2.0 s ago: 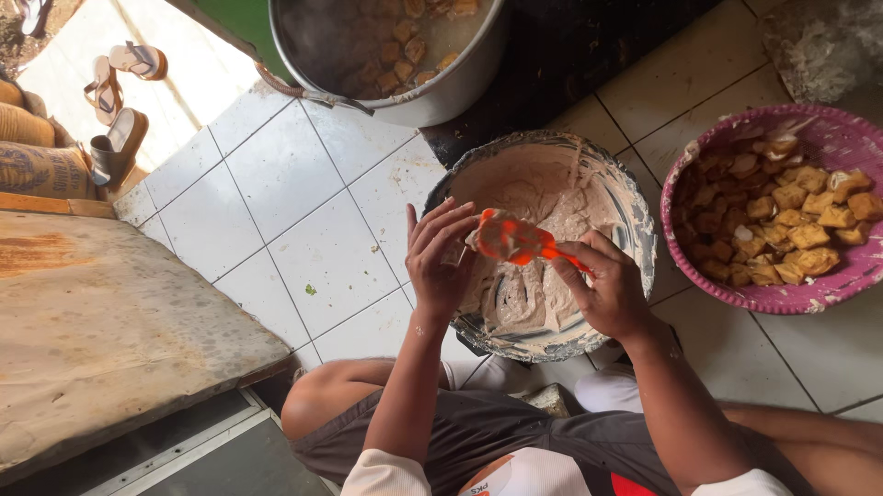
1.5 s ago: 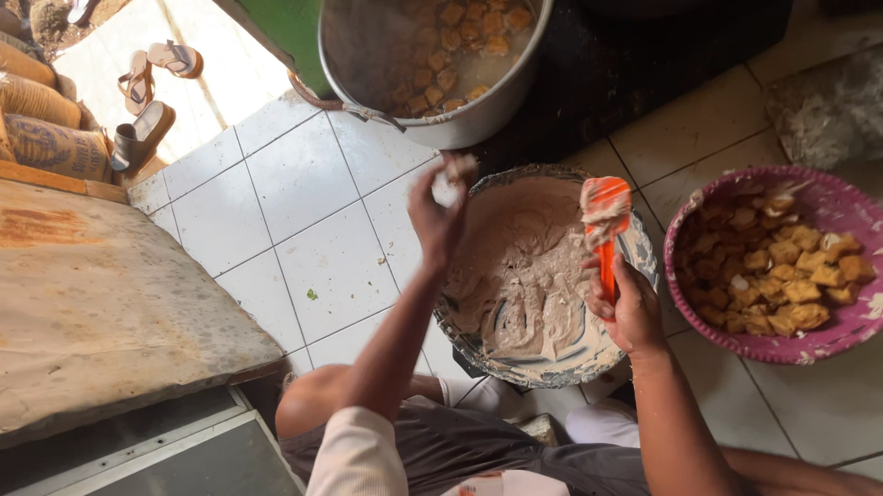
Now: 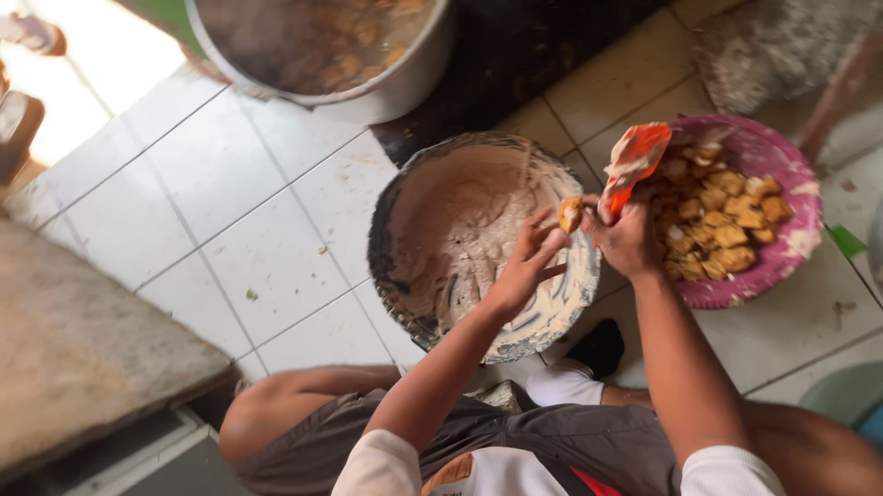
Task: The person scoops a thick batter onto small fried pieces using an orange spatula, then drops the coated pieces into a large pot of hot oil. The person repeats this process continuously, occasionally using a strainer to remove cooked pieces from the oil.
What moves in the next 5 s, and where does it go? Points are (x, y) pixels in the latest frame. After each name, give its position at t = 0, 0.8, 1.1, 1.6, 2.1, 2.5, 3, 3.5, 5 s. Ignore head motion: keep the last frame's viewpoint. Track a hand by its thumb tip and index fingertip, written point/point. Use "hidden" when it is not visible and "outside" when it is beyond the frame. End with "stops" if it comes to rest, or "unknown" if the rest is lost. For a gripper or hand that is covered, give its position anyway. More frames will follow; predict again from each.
orange spatula: (628, 168) (505, 221) (489, 224) (511, 230) (507, 236) (511, 238) (506, 200) (743, 162) (535, 226)
fried tofu piece: (570, 214) (471, 226) (483, 243) (468, 235) (469, 240) (442, 240) (420, 201) hidden hidden
left hand: (552, 239)/(548, 215) (472, 224)/(475, 223) (485, 244)/(477, 220) (480, 265)/(464, 217) (470, 267)/(461, 227) (449, 247)/(447, 227) (423, 197)/(433, 201) (462, 210)/(460, 193) (434, 246)/(443, 239)
right hand: (581, 214)/(610, 222) (521, 234)/(502, 260) (510, 245)/(506, 249) (523, 245)/(536, 236) (518, 254)/(532, 244) (521, 254)/(534, 247) (532, 225)/(521, 233) (706, 184)/(700, 189) (540, 249)/(540, 245)

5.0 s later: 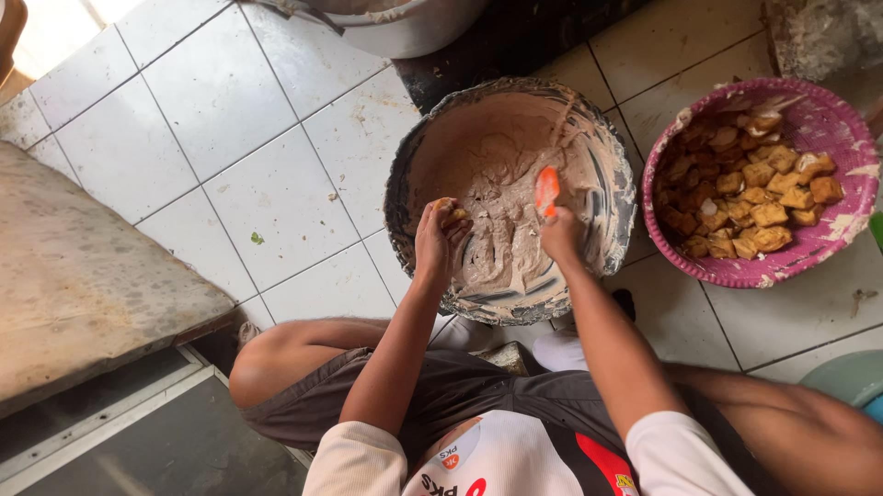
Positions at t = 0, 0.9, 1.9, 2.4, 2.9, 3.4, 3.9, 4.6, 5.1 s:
orange spatula: (548, 197) (541, 155) (535, 173) (548, 176) (557, 175) (553, 182) (565, 182) (734, 180) (752, 164)
fried tofu piece: (451, 212) (496, 206) (503, 164) (506, 162) (463, 134) (497, 168) (454, 131) hidden hidden
left hand: (443, 209)/(453, 202) (491, 209)/(493, 197) (496, 210)/(468, 140) (524, 202)/(500, 147) (474, 142)/(460, 122) (508, 180)/(499, 153) (468, 142)/(459, 123) (499, 232)/(495, 194) (542, 242)/(546, 221)
right hand: (550, 221)/(550, 218) (514, 204)/(525, 194) (553, 191)/(551, 190) (553, 198)/(563, 191) (575, 193)/(580, 188) (573, 208)/(565, 208) (583, 190)/(557, 212) (695, 213)/(713, 212) (685, 195)/(711, 197)

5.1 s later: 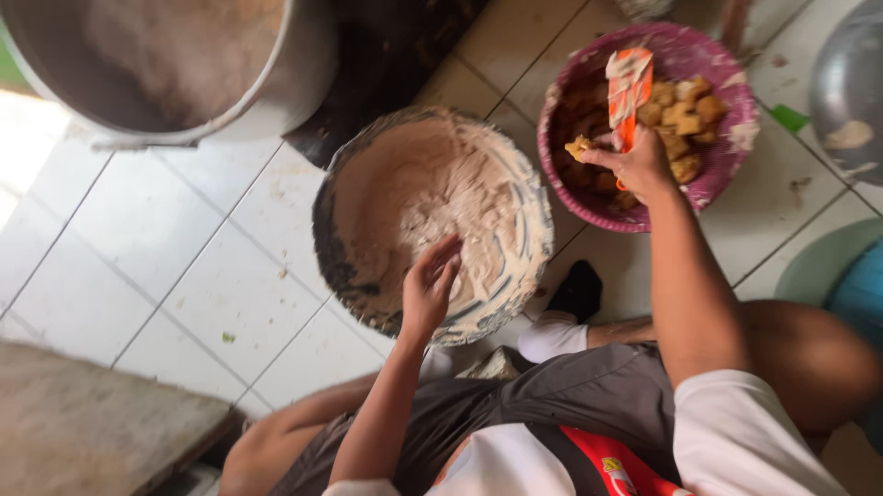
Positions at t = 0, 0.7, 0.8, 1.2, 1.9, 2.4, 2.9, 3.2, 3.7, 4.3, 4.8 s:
orange spatula: (626, 110) (484, 194) (482, 200) (449, 198) (436, 182) (415, 220) (421, 208) (412, 220) (428, 196) (640, 89) (665, 107)
fried tofu piece: (579, 147) (398, 255) (398, 258) (402, 263) (427, 235) (377, 206) (373, 221) (352, 224) (357, 223) hidden hidden
left hand: (458, 257)/(457, 234) (396, 258)/(397, 242) (397, 259)/(396, 242) (402, 260)/(399, 245) (417, 239)/(436, 228) (373, 223)/(374, 211) (381, 245)/(356, 211) (358, 228)/(348, 214) (362, 228)/(361, 219) (343, 168)/(298, 146) (518, 292)/(521, 277)
right hand: (581, 159)/(605, 152) (482, 215)/(475, 213) (479, 217)/(472, 213) (463, 210)/(451, 213) (438, 224)/(441, 219) (436, 230)/(427, 235) (439, 226)/(445, 207) (441, 233)/(445, 218) (463, 217)/(454, 228) (624, 119)/(609, 127) (655, 148)/(666, 135)

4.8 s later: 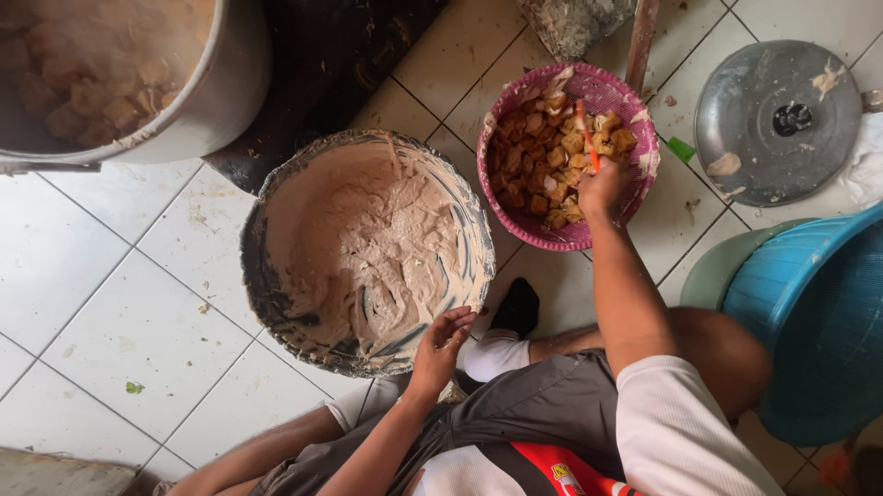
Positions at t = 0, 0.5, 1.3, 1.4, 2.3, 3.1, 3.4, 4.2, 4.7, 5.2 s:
orange spatula: (589, 138) (587, 122) (398, 234) (384, 243) (366, 228) (360, 264) (359, 268) (359, 286) (424, 193) (640, 104)
fried tofu piece: hidden (540, 165) (334, 299) (351, 302) (376, 292) (324, 274) (313, 285) (293, 311) (236, 211) hidden
left hand: (467, 328)/(468, 311) (454, 288)/(455, 265) (328, 300)/(336, 286) (337, 302)/(352, 293) (359, 299)/(369, 279) (317, 305)/(312, 262) (329, 311)/(311, 278) (307, 315)/(282, 306) (247, 210)/(249, 205) (346, 270)/(318, 242)
right hand: (583, 176)/(592, 164) (542, 159)/(546, 157) (409, 248)/(403, 247) (395, 250)/(387, 253) (385, 285)/(384, 276) (388, 280)/(386, 273) (387, 285)/(391, 268) (399, 301)/(394, 297) (445, 216)/(425, 233) (600, 124)/(611, 135)

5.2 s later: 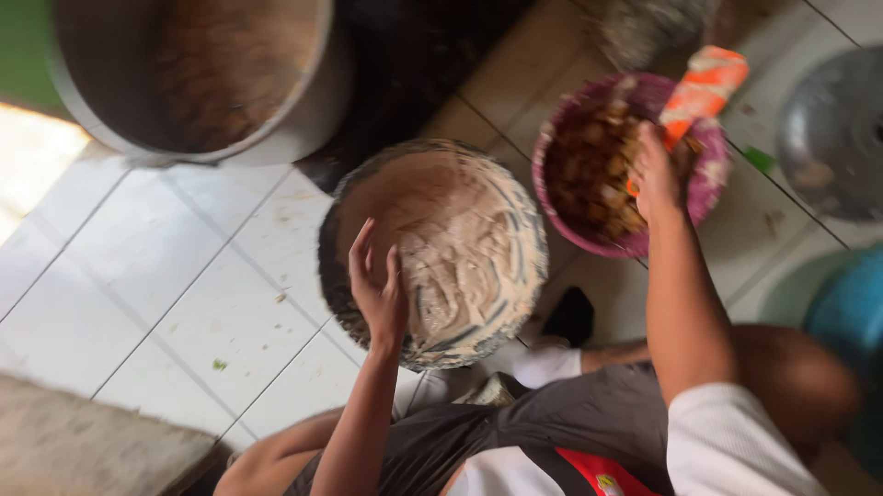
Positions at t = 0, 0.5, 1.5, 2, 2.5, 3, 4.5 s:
orange spatula: (687, 110) (626, 164) (465, 203) (445, 214) (420, 207) (417, 212) (413, 244)
fried tofu piece: hidden hidden (464, 259) (443, 299) (421, 268) (411, 262) (345, 254)
left hand: (394, 246)/(371, 219) (409, 271)/(397, 251) (462, 266)/(476, 254) (438, 299)/(446, 288) (421, 266)/(420, 275) (397, 256)/(409, 253) (356, 260)/(319, 231)
right hand: (646, 128)/(656, 141) (629, 203)/(632, 192) (475, 256)/(479, 258) (449, 220)/(443, 220) (438, 235)/(435, 233) (432, 253)/(434, 237) (446, 256)/(441, 248)

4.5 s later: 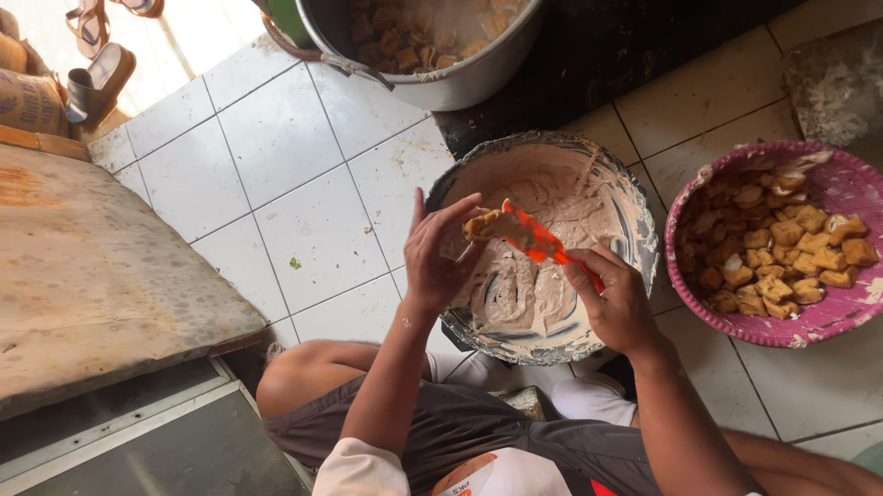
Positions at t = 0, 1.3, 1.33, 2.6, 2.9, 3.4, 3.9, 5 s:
orange spatula: (538, 242) (812, 234) (800, 232) (575, 239) (567, 218) (538, 224) (533, 225) (538, 239)
fried tofu piece: hidden hidden hidden (493, 277) (498, 284) (510, 261) (492, 235) (465, 225)
left hand: (487, 235)/(475, 195) (510, 272)/(501, 243) (510, 273)/(502, 244) (486, 274)/(496, 263) (495, 278)/(495, 280) (517, 249)/(520, 262) (481, 226)/(484, 247) (485, 236)/(470, 211)
right hand: (566, 266)/(561, 257) (759, 261)/(762, 257) (755, 260)/(759, 257) (569, 252)/(564, 251) (567, 222)/(561, 219) (527, 274)/(537, 251) (548, 253)/(536, 259) (558, 257)/(568, 243)

